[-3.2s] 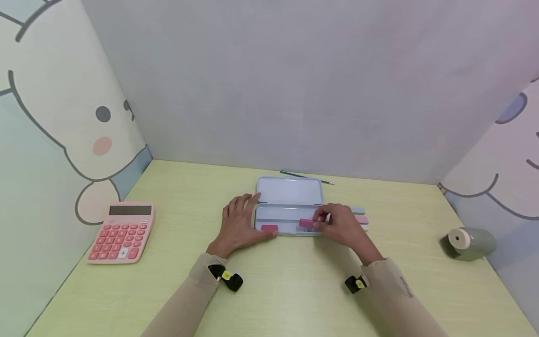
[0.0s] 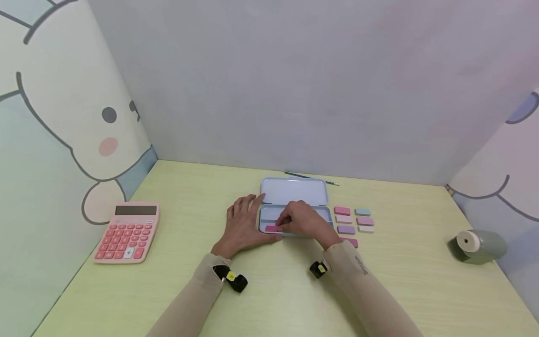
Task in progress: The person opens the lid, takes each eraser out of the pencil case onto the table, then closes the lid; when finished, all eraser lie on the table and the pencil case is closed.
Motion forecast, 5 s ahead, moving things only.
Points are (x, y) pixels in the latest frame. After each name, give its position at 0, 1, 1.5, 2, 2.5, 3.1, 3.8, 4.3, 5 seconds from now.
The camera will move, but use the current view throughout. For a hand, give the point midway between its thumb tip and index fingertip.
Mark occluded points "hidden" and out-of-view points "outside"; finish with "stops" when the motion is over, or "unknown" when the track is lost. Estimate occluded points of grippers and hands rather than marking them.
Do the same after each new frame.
dark pink eraser: (273, 228) (305, 223) (345, 230) (371, 243) stops
right hand: (278, 231) (314, 227) (355, 235) (381, 247) (381, 245) (378, 244) (359, 219) (336, 191) (329, 179)

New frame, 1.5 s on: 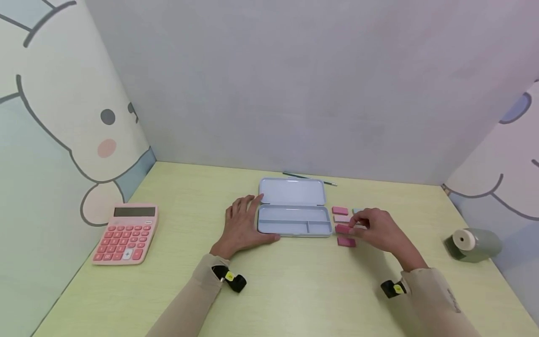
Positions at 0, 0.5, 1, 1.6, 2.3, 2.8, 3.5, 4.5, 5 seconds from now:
dark pink eraser: (343, 229) (368, 243) stops
right hand: (353, 234) (379, 246) (378, 244) (375, 243) (357, 219) (333, 191) (327, 179) (330, 182) (331, 192)

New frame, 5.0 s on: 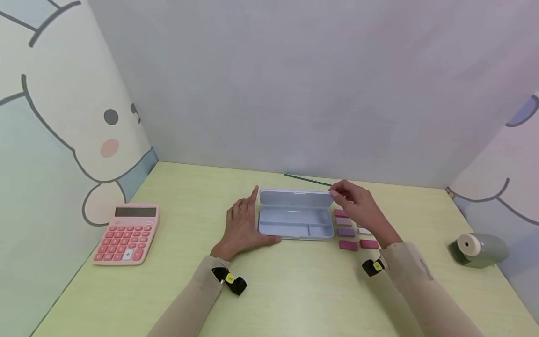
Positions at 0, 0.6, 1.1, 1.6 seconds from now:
right hand: (333, 194) (330, 211) (328, 222) (324, 230)

